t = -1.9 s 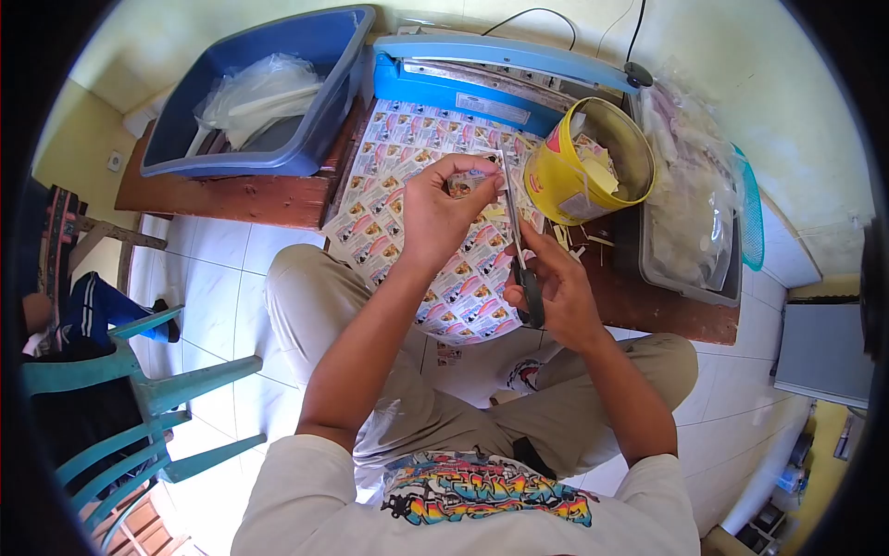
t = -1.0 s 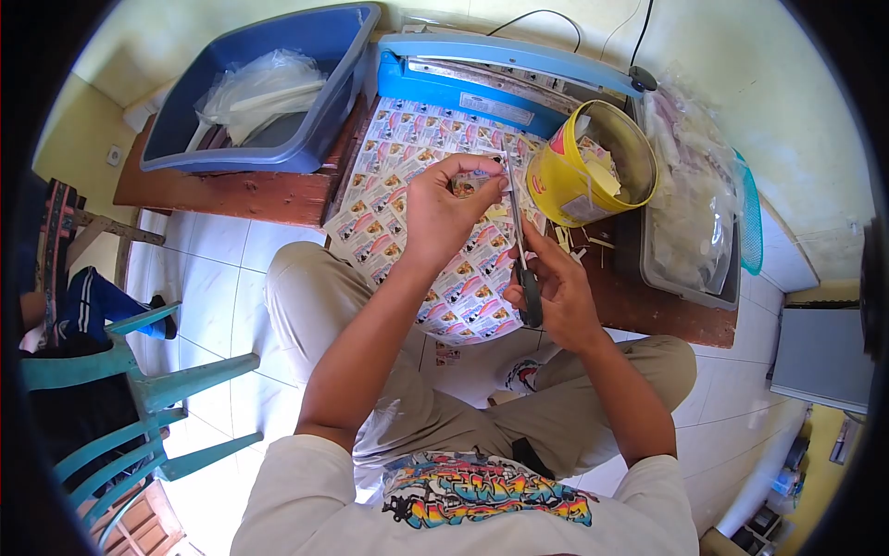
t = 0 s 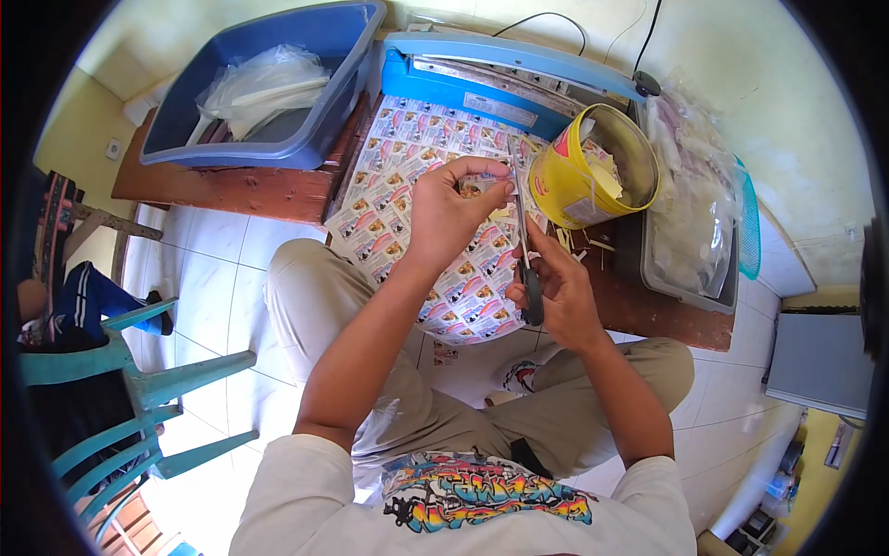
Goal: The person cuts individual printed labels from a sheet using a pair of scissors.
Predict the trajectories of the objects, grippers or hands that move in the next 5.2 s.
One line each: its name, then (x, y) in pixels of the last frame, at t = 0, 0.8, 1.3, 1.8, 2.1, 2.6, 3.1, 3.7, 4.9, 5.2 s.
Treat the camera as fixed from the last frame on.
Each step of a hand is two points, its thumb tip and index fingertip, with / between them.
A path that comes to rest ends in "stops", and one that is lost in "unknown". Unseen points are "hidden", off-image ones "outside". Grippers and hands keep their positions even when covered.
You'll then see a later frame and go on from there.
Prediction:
left hand: (507, 186)/(504, 174) (511, 191)/(506, 175) (511, 194)/(507, 180) (510, 192)/(507, 178) (509, 193)/(506, 179) (509, 196)/(507, 183) (511, 197)/(508, 182) (511, 194)/(507, 180) (499, 184)/(488, 153) (499, 178)/(491, 162)
right hand: (502, 293)/(524, 216) (505, 288)/(526, 215) (508, 286)/(527, 215) (507, 291)/(527, 218) (506, 291)/(526, 217) (508, 292)/(527, 219) (506, 291)/(526, 218) (506, 290)/(527, 216) (519, 282)/(531, 223) (517, 281)/(519, 229)

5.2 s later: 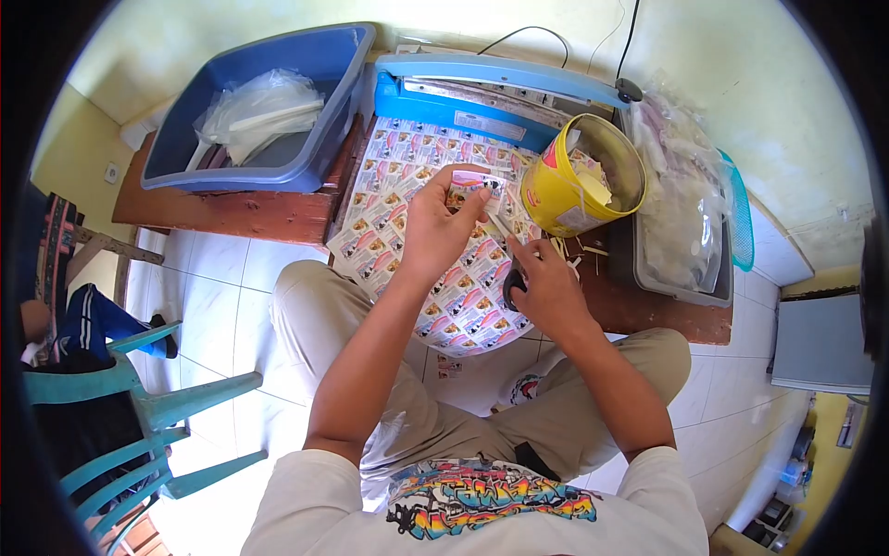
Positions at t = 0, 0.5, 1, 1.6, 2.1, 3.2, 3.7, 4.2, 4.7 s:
small stack of printed labels: (476, 188) (479, 195) (497, 213) (509, 204) (493, 206) (475, 181) stops
left hand: (491, 193)/(483, 178) (490, 203)/(484, 197) (496, 228)/(497, 201) (496, 219)/(494, 208) (501, 219)/(501, 205) (486, 198)/(480, 180) stops
right hand: (514, 291)/(514, 240) (512, 292)/(508, 240) (519, 236)/(521, 216) (523, 224)/(526, 217) (527, 233)/(542, 212) (516, 291)/(522, 229) (488, 307)/(506, 220) stops

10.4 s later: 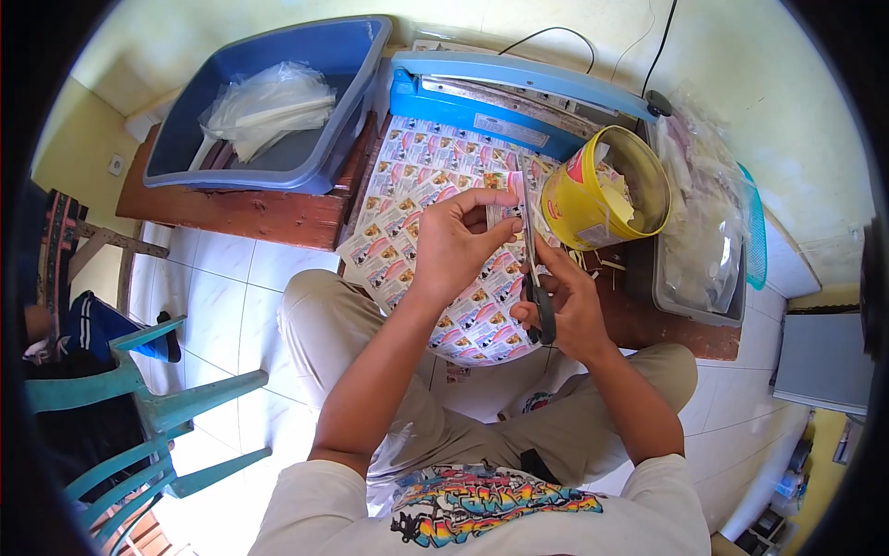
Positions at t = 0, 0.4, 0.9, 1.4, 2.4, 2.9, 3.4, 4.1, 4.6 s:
small stack of printed labels: (504, 206) (505, 205) (508, 211) (510, 217) (512, 220) (514, 222) (515, 225) (514, 209) (542, 219)
left hand: (517, 227)/(512, 203) (518, 225)/(514, 201) (520, 228)/(516, 204) (522, 233)/(519, 208) (522, 232)/(520, 207) (524, 235)/(523, 211) (524, 238)/(525, 212) (521, 218)/(517, 197) (528, 224)/(535, 201)
right hand: (504, 313)/(531, 226) (505, 316)/(529, 230) (504, 312)/(532, 226) (506, 310)/(536, 225) (505, 310)/(537, 223) (508, 308)/(540, 223) (511, 304)/(542, 223) (533, 304)/(523, 247) (533, 291)/(521, 248)

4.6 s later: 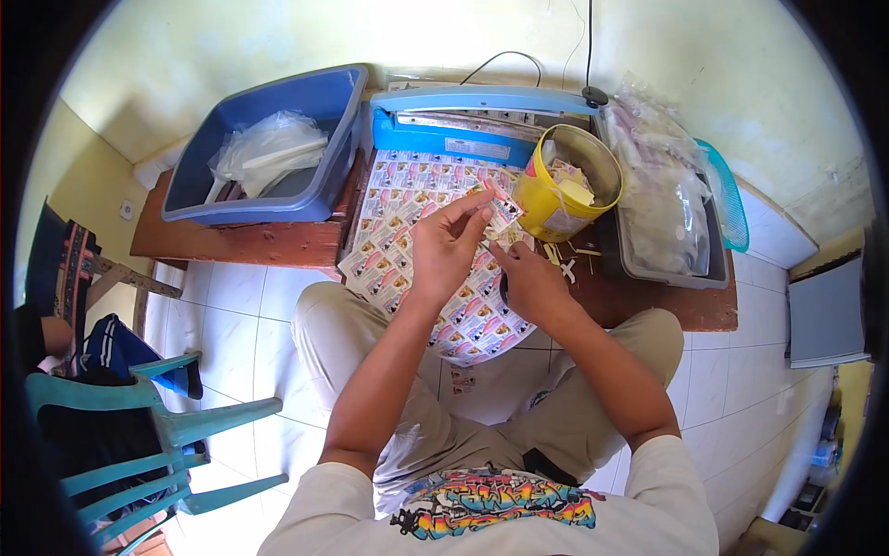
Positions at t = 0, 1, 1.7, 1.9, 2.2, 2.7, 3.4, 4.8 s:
small stack of printed labels: (499, 206) (559, 238) (585, 171) (581, 177) (587, 180) (587, 180) (586, 192) hidden
left hand: (488, 211)/(491, 193) (545, 264)/(545, 242) (564, 185)/(564, 169) (558, 190)/(559, 174) (565, 192)/(563, 175) (567, 192)/(568, 172) (569, 199)/(571, 179) (446, 233)/(445, 221)
right hand: (512, 281)/(497, 245) (582, 249)/(575, 216) (604, 181)/(603, 158) (600, 185)/(599, 160) (604, 188)/(605, 163) (607, 188)/(605, 167) (609, 193)/(618, 167) (483, 266)/(478, 233)

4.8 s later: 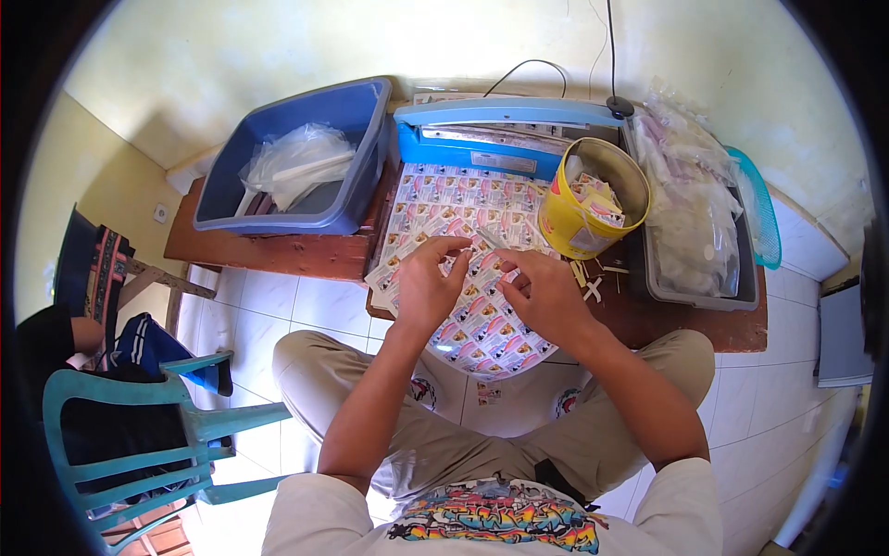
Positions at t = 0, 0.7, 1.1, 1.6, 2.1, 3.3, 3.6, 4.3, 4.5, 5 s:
black-handled scissors: (508, 260) (508, 260) (508, 260) (508, 260) (508, 260) (508, 260) (530, 281) (537, 274) (542, 277) (540, 294)
strip of printed labels: hidden (455, 254) (459, 253) (475, 260) (496, 244) (491, 236) (484, 235) (482, 227) (472, 220) (470, 215)
left hand: (467, 252)/(467, 241) (451, 280)/(435, 241) (450, 279)/(448, 243) (468, 284)/(471, 249) (493, 278)/(488, 236) (486, 267)/(479, 234) (481, 264)/(472, 234) (481, 257)/(470, 230) (471, 253)/(458, 226) (469, 248)/(456, 226)
right hand: (503, 288)/(499, 254) (476, 277)/(471, 245) (476, 272)/(474, 235) (495, 256)/(492, 231) (511, 250)/(517, 213) (533, 291)/(534, 248) (533, 315)/(531, 276) (537, 304)/(537, 248) (541, 319)/(541, 260) (516, 339)/(523, 265)

